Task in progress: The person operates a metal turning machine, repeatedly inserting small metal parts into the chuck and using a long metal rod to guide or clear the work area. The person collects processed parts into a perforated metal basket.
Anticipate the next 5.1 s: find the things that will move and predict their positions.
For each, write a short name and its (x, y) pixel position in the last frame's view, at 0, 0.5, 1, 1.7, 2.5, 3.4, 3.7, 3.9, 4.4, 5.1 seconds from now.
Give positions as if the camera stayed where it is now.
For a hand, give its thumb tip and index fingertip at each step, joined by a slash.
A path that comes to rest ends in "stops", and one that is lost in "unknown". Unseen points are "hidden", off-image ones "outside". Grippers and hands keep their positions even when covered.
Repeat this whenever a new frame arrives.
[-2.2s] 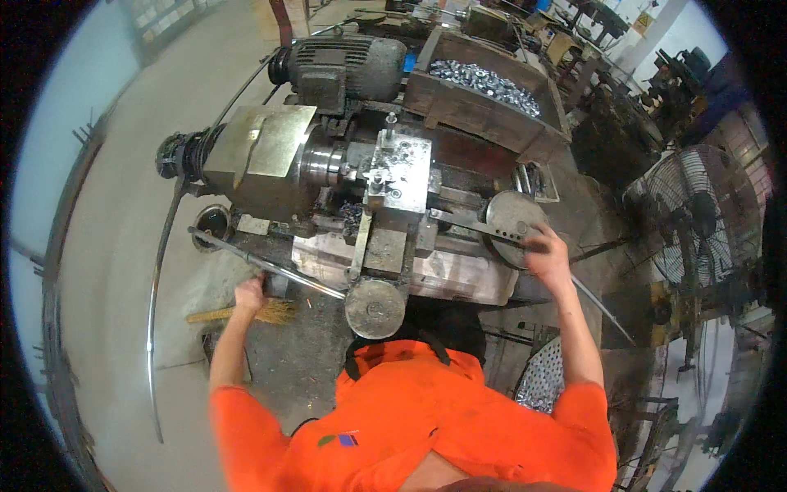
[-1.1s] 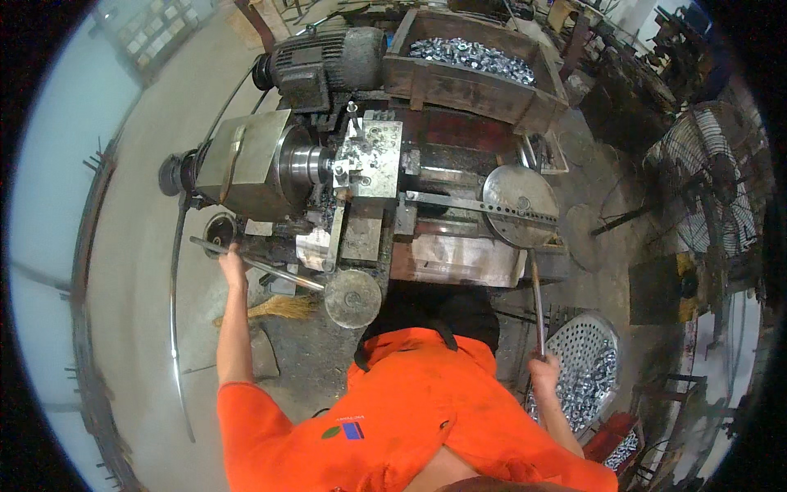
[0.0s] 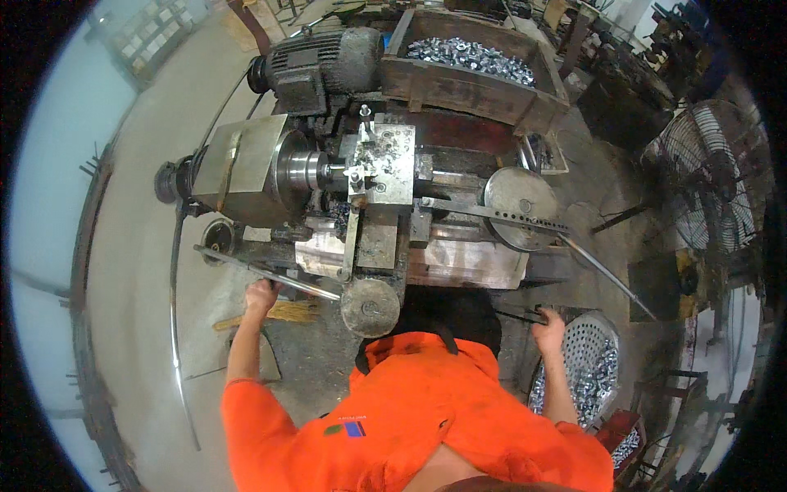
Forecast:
long steel chuck lever: (173, 307) (173, 307) (174, 301) (170, 291) (196, 302) stops
small shiny metal part: hidden hidden hidden hidden hidden (583, 377) (574, 375) (573, 376) (562, 294) (389, 247)
left hand: (282, 285)/(267, 285) (281, 292)/(271, 284) (176, 319)/(166, 316) (177, 324)/(172, 327) (210, 314)/(195, 316) (275, 251)/(273, 244) (274, 259)/(272, 252) (283, 260)/(284, 255) (323, 251)/(332, 243) (385, 246)/(387, 264)
right hand: (539, 324)/(544, 308) (550, 277)/(550, 261) (357, 177)/(356, 164) (337, 191)/(336, 184) (452, 123)/(442, 83) (585, 376)/(588, 376) (572, 383)/(576, 379) (574, 378)/(578, 376) (567, 307)/(559, 301) (410, 296)/(393, 273)

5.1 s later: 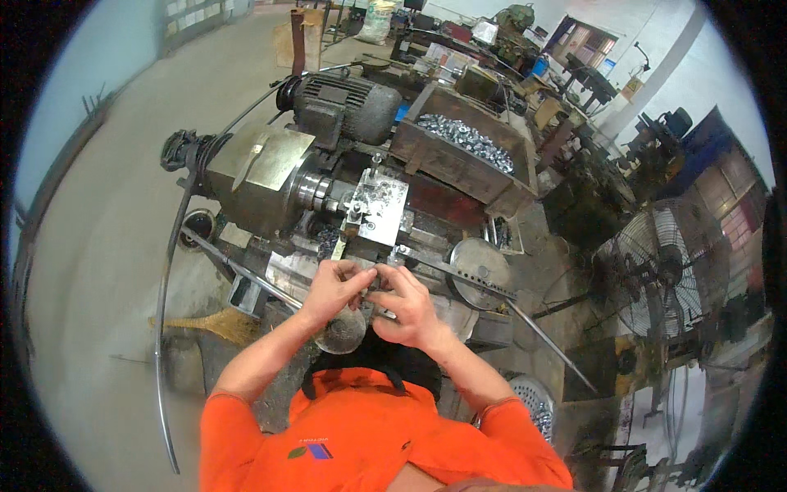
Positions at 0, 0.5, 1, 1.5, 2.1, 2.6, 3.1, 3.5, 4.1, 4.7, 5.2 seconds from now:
long steel chuck lever: (161, 314) (161, 314) (162, 304) (118, 270) (131, 277) stops
steel feed lever on large disc: (551, 344) (551, 344) (551, 344) (551, 344) (559, 349) (519, 348) (483, 362) (520, 347) (553, 335) stops
small shiny metal part: (371, 273) (346, 205) (334, 192) (341, 191) (333, 200) (333, 200) (333, 200) (333, 200) (333, 200) (333, 200) (351, 202)
left hand: (371, 269)/(367, 286) (222, 261)/(211, 239) (165, 324)/(156, 323) (118, 281)/(113, 274) (225, 292)/(226, 284) (198, 239)/(199, 248) (212, 242)/(212, 249) (216, 242)/(216, 256) (240, 294)/(228, 289) (238, 303)/(228, 295) (136, 294)/(130, 291)
right hand: (382, 317)/(373, 292) (353, 237)/(345, 221) (333, 202)/(340, 199) (340, 199)/(343, 195) (525, 309)/(526, 300) (530, 383)/(535, 380) (475, 408)/(472, 410) (530, 380)/(542, 371) (484, 372)/(493, 357) (499, 317)/(500, 302) (358, 214)/(353, 200)

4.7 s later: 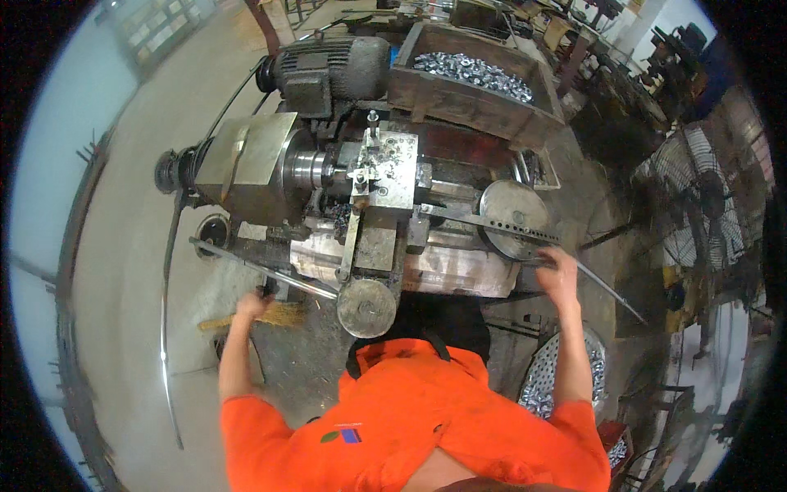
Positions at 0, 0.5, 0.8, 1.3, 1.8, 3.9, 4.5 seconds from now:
long steel chuck lever: (164, 305) (171, 303) (157, 293) (198, 305) (195, 305) (201, 309) (201, 309)
small shiny metal part: (338, 171) (359, 170) (344, 171) (339, 172) hidden hidden hidden
small shiny metal part: hidden hidden hidden hidden hidden (567, 324) (404, 249)
left hand: (276, 293)/(266, 286) (174, 316)/(168, 314) (154, 310)/(151, 311) (205, 324)/(194, 324) (207, 319)/(190, 318) (309, 245)/(306, 234) (399, 243)/(402, 262)
right hand: (543, 269)/(544, 253) (368, 184)/(360, 169) (343, 188)/(347, 183) (340, 189)/(344, 180) (459, 105)/(456, 73) (563, 355)/(562, 339) (423, 283)/(404, 263)

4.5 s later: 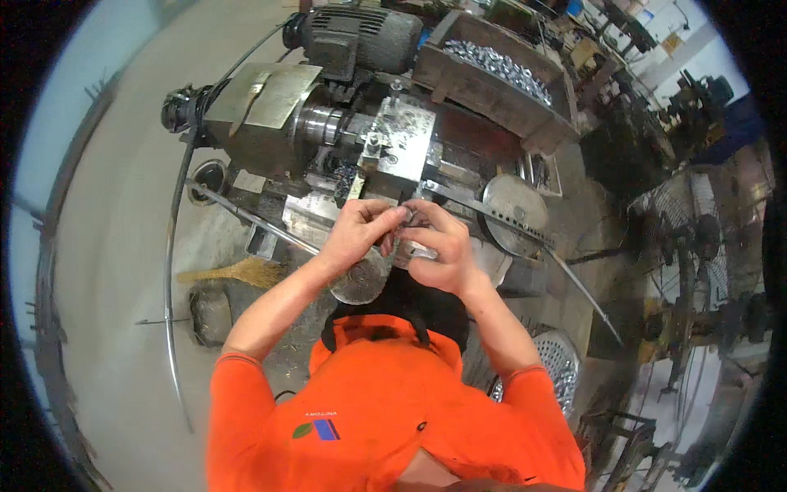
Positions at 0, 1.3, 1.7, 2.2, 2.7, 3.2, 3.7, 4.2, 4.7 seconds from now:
long steel chuck lever: (168, 271) (138, 239) (137, 227) (148, 245) stops
steel feed lever on large disc: (585, 292) (585, 292) (585, 292) (586, 291) (553, 295) (515, 313) (577, 291) (584, 292) (584, 292)
small shiny metal part: (407, 216) (348, 126) (353, 133) stops
left hand: (403, 209)/(401, 231) (127, 274)/(123, 267) (153, 234)/(146, 226) (244, 243)/(239, 235) (220, 193)/(218, 200) (226, 193)/(229, 196) (234, 193)/(237, 199) (260, 241)/(247, 243) (261, 251)/(250, 246)
right hand: (419, 255)/(404, 231) (352, 133)/(363, 133) (404, 153)/(402, 143) (571, 272)/(575, 260) (560, 331)/(568, 330) (500, 361)/(503, 359) (576, 304)/(596, 293) (508, 328)/(517, 314) (519, 293)/(522, 279)

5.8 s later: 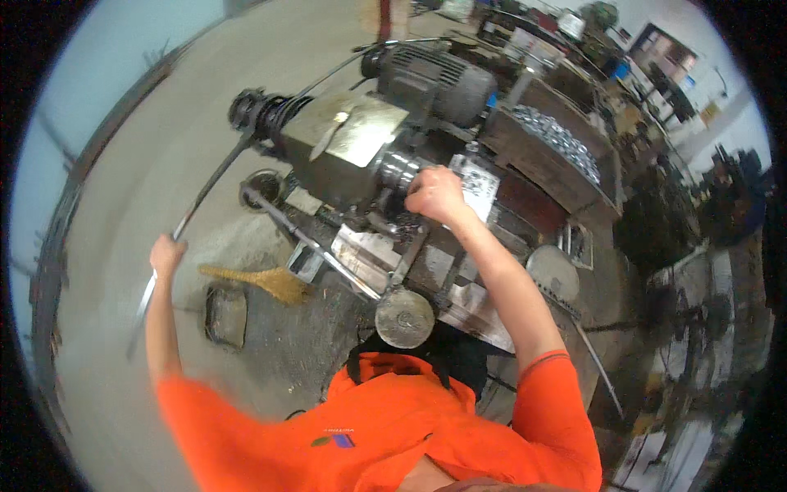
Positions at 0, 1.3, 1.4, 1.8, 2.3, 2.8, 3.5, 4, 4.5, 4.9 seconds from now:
long steel chuck lever: (180, 229) (379, 283) (379, 283) (379, 283) hidden hidden (215, 260) (212, 247) (177, 210) (191, 232)
small shiny metal part: hidden hidden hidden hidden (571, 416) (580, 380) (419, 178) stops
left hand: (182, 250)/(174, 250) (321, 450)/(319, 428) (340, 435)/(360, 419) (455, 350)/(490, 318) (461, 278)/(468, 264) (402, 233)/(408, 212) (222, 299)/(205, 282) (196, 284)/(187, 282) (165, 230)/(159, 219) (298, 264)/(291, 253)
right hand: (415, 201)/(417, 193) (555, 356)/(562, 340) (562, 391)/(568, 383) (549, 443)/(551, 441) (559, 422)/(559, 421) (572, 398)/(571, 388) (430, 200)/(428, 192) (418, 178)/(427, 181) (431, 182)/(432, 179) (544, 297)/(544, 288)

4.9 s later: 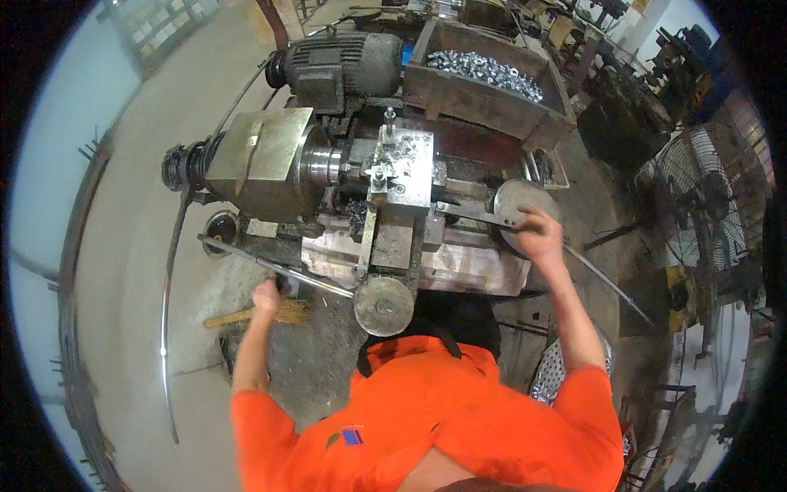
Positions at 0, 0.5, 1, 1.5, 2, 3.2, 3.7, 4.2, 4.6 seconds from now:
long steel chuck lever: (166, 295) (166, 295) (166, 295) (166, 295) (166, 295) (166, 295) (154, 283) (195, 300) (199, 308)
steel feed lever on large disc: (607, 280) (601, 283) (547, 317) (549, 314) (609, 280) stops
square steel tool block: (403, 167) (397, 166) (390, 164) (382, 165) (393, 167) (407, 161) stops
small shiny metal part: (352, 170) (352, 170) (352, 170) (352, 170) (352, 170) (352, 170) (340, 167) (340, 165) (429, 65)
left hand: (281, 286)/(272, 278) (236, 261)/(232, 261) (240, 241)/(242, 247) (236, 244)/(238, 255) (230, 253)/(237, 260) (199, 278)/(191, 270) (154, 312)/(148, 320) (211, 331)/(199, 335) (211, 330)/(192, 331)
right hand: (523, 235)/(520, 227) (608, 295)/(613, 290) (545, 364)/(546, 361) (551, 362)/(558, 346) (577, 287)/(599, 265) (408, 183)/(399, 162) (346, 191)/(348, 179) (347, 191)/(350, 178) (427, 110)/(422, 86)

